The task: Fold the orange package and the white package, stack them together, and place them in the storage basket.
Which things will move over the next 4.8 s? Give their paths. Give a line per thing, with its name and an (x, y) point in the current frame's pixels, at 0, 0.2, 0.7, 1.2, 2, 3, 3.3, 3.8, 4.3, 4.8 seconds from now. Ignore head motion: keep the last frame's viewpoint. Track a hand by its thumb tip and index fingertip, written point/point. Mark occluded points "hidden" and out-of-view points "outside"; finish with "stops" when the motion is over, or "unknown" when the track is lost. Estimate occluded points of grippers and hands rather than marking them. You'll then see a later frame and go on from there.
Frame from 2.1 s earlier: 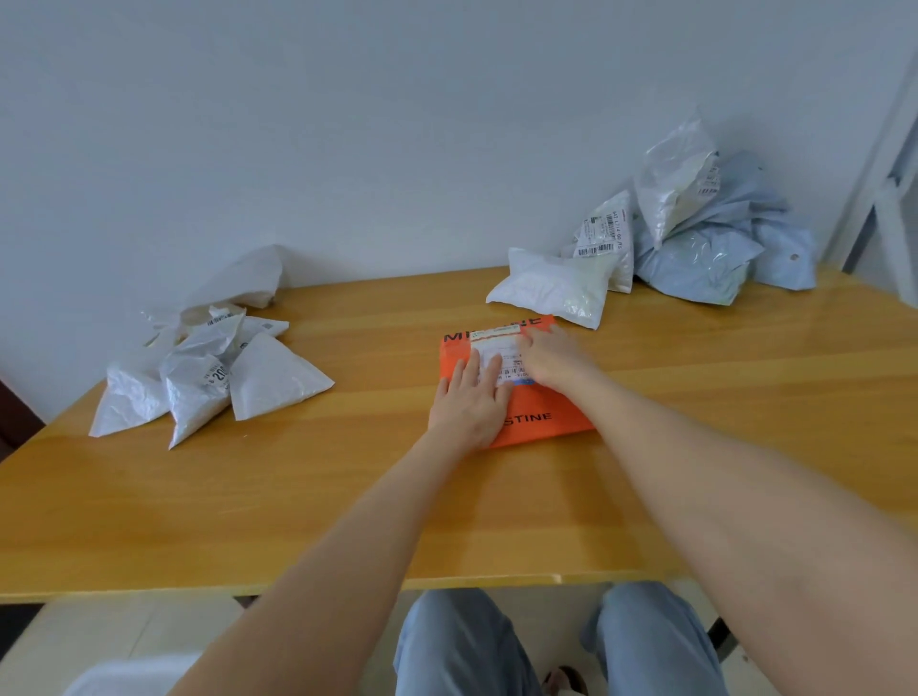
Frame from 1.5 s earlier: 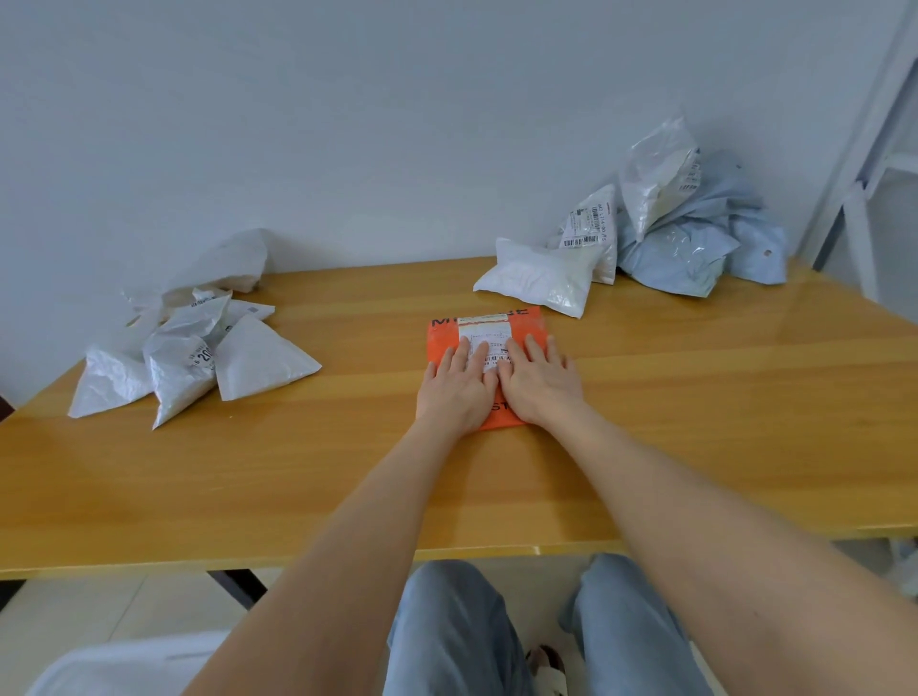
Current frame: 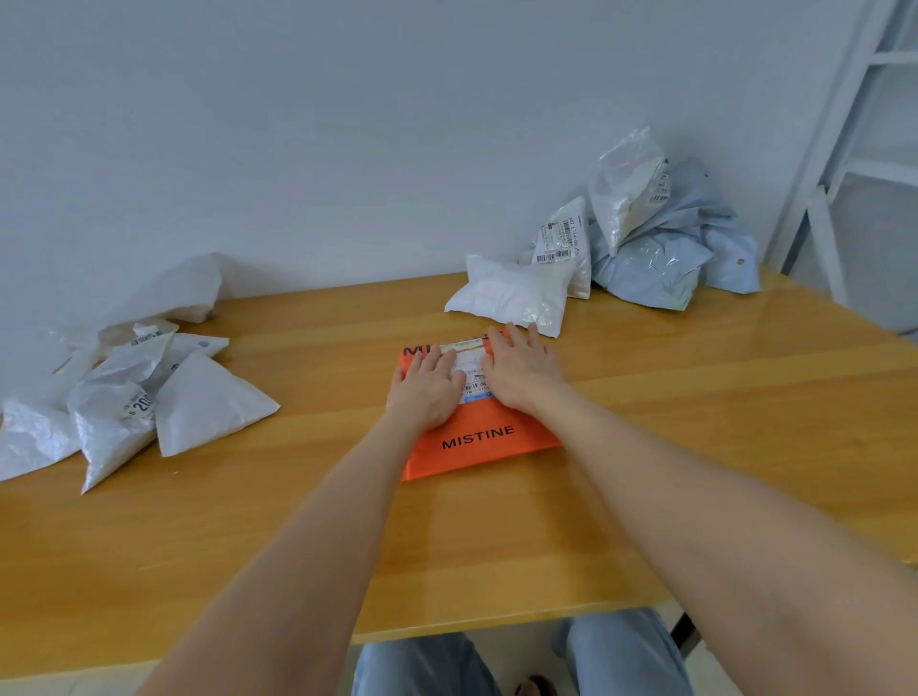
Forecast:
orange mailer package: (470, 403) (472, 403) (472, 401) (471, 399) (470, 402) (418, 411) (382, 407) (374, 380) stops
flat white mailer package: (512, 293) (512, 293) (512, 293) (512, 293) (512, 293) (512, 293) (512, 293) (510, 290) (501, 288) (489, 284)
left hand: (456, 369)/(450, 346) (456, 368)/(450, 345) (458, 369)/(450, 347) (444, 358)/(445, 357) (461, 394)/(450, 363) (411, 374)/(378, 354) (445, 386)/(436, 350) (451, 350)/(439, 325) (504, 351)/(508, 313) (490, 275)/(497, 295)
right hand: (486, 350)/(494, 323) (477, 350)/(484, 322) (475, 361)/(478, 341) (473, 356)/(484, 337) (479, 392)/(486, 366) (464, 385)/(488, 371) (462, 347)/(494, 319) (522, 308)/(562, 302) (501, 317)/(509, 322) (554, 332)/(534, 312)

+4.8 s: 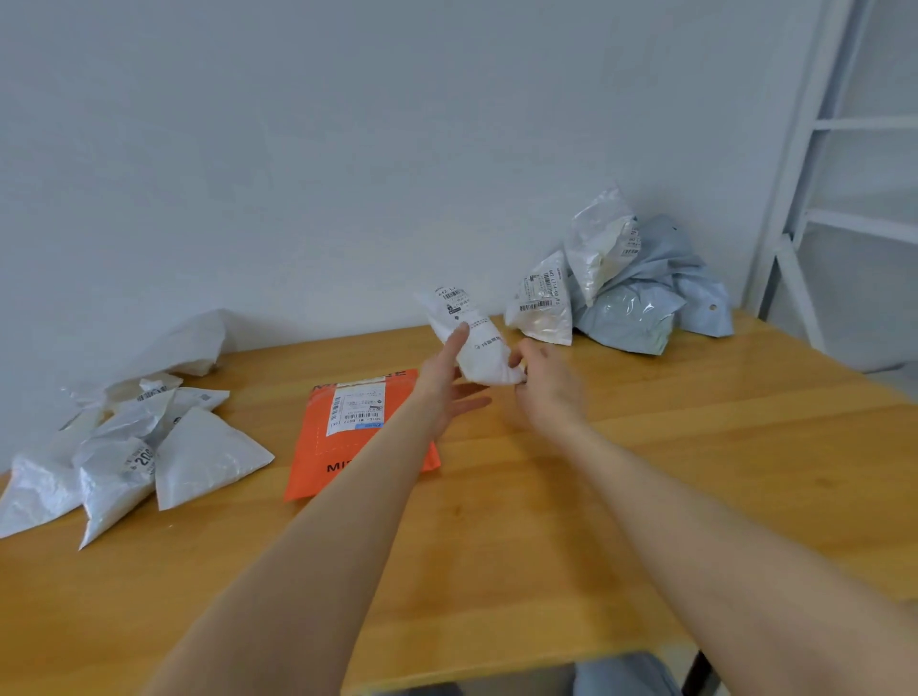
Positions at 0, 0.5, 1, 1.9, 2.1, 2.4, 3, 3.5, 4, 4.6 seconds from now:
flat white mailer package: (470, 337) (492, 402) (495, 427) (521, 416) (519, 421) (515, 429) stops
left hand: (469, 330)/(478, 347) (463, 422)/(461, 409) (476, 382)/(465, 388) (476, 384)/(473, 360) (507, 417)/(495, 390) (505, 393)/(500, 370) (513, 411)/(515, 392) (506, 411)/(506, 394) (506, 410)/(505, 395) (500, 417)/(505, 399)
right hand: (532, 380)/(513, 362) (523, 352)/(544, 367) (524, 355)/(534, 363) (567, 367)/(582, 382) (554, 378)/(578, 359) (534, 374)/(538, 360) (521, 386)/(519, 368) (527, 401)/(529, 386) stops

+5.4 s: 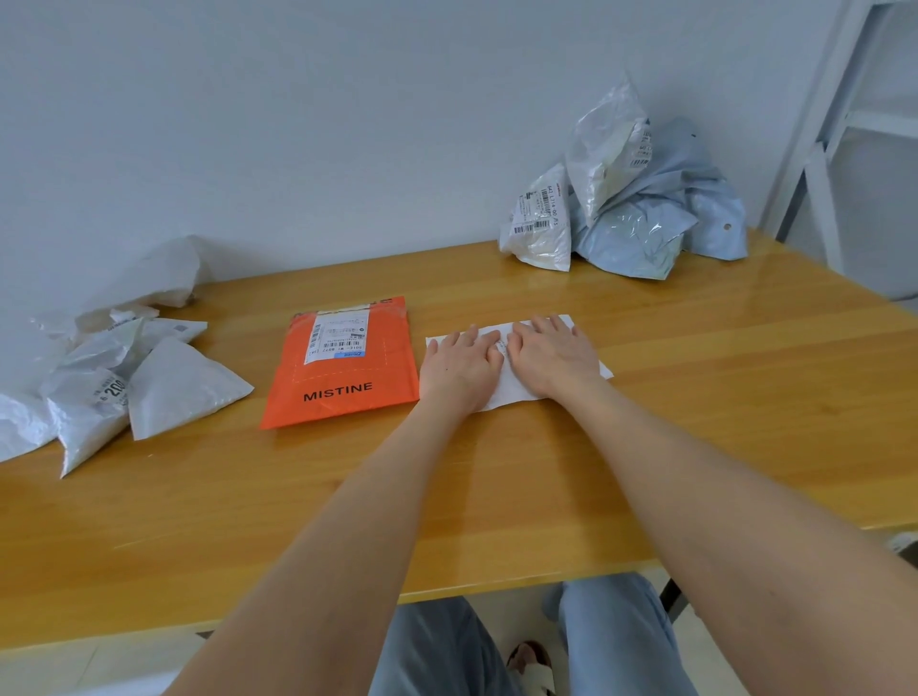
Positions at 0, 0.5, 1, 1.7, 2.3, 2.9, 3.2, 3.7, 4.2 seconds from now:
left hand: (489, 344)/(495, 327) (490, 340)/(481, 338) (488, 333)/(476, 303) (497, 340)/(491, 317) (495, 341)/(492, 316) (513, 363)/(500, 333) stops
right hand: (515, 330)/(517, 323) (555, 311)/(575, 288) (528, 318)/(533, 316) (515, 321)/(517, 305) (514, 323)/(519, 306) (538, 322)/(543, 306) (530, 345)/(535, 325) stops

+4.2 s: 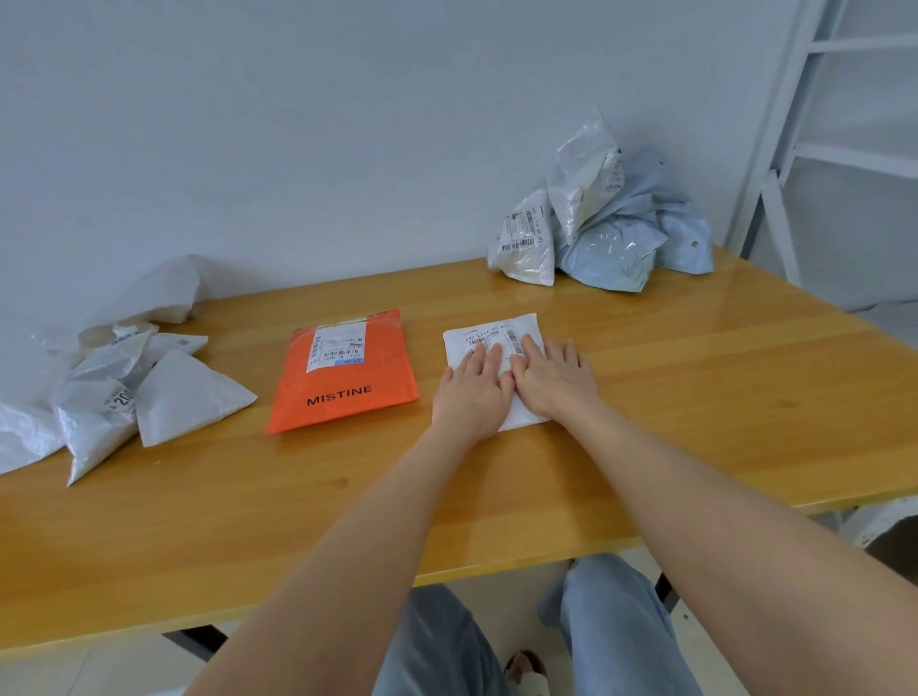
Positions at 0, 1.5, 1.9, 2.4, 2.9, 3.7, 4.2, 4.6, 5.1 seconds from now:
orange mailer package: (341, 367) (341, 367) (341, 367) (344, 379) (358, 405) (356, 417) (226, 439) outside outside
flat white mailer package: (502, 372) (427, 322) (341, 341) (348, 351) (368, 381) (354, 401) (221, 426) outside outside
left hand: (504, 369)/(495, 342) (400, 318)/(357, 306) (313, 342)/(305, 344) (332, 335)/(314, 359) (346, 363)/(339, 351) (277, 379)/(252, 414) (159, 411)/(134, 446) outside outside
right hand: (518, 354)/(528, 332) (444, 311)/(470, 279) (364, 319)/(412, 309) (357, 359)/(383, 352) (384, 341)/(439, 328) (369, 360)/(407, 368) (244, 346)/(294, 367) outside outside

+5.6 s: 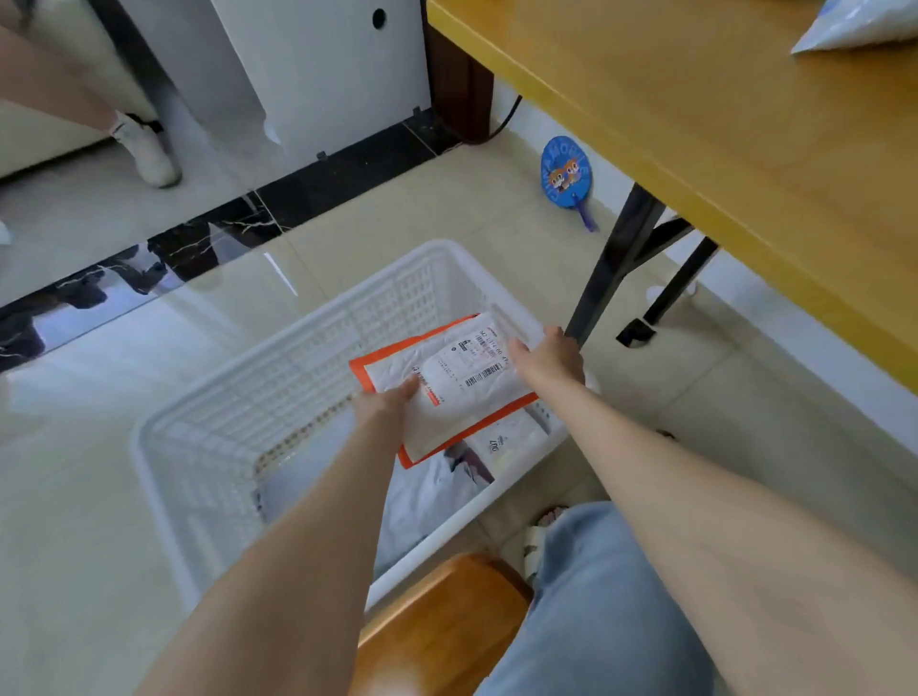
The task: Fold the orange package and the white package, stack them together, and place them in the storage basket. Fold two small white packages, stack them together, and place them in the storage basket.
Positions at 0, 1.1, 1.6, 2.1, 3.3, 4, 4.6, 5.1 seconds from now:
orange mailer package: (445, 390) (436, 367) (434, 372) (435, 370) (441, 371) hidden hidden hidden
left hand: (422, 377)/(401, 386) (427, 366)/(401, 363) (433, 375)/(397, 367) (458, 402)/(446, 363) (484, 382)/(480, 367) (675, 436)/(656, 409) outside unknown
right hand: (514, 336)/(546, 333) (472, 389)/(490, 376) (470, 396)/(486, 377) (471, 395)/(488, 376) (520, 380)/(532, 352) (725, 457)/(718, 449) outside unknown

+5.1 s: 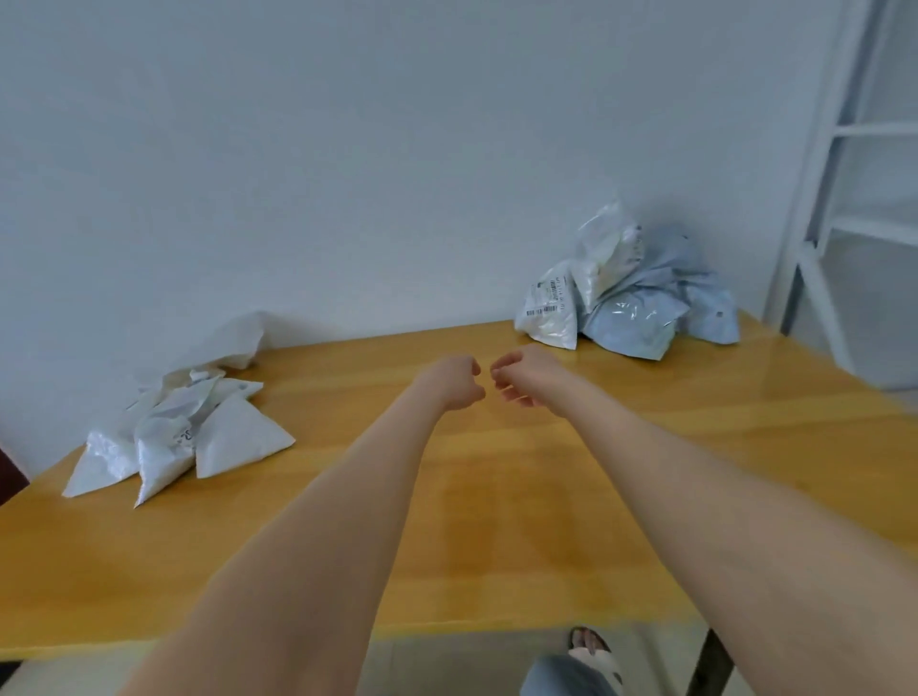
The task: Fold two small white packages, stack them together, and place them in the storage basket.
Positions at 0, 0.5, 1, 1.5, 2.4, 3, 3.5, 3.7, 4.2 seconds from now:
crumpled white mailer package: (549, 307) (548, 307) (539, 314) (521, 319) (480, 388) (483, 376) (473, 387) stops
left hand: (480, 389)/(473, 365) (523, 341)/(509, 313) (509, 342)/(503, 320) (455, 338)/(450, 328) (438, 374)/(428, 382) (400, 359)/(404, 357) (396, 352)/(397, 371) (405, 351)/(401, 389) (403, 354)/(410, 366)
right hand: (496, 376)/(490, 373) (539, 335)/(572, 319) (516, 333)/(539, 330) (509, 332)/(516, 329) (477, 351)/(486, 353) (508, 336)/(512, 340) (499, 337)/(507, 345) (501, 331)/(519, 340) (498, 343)/(506, 355)

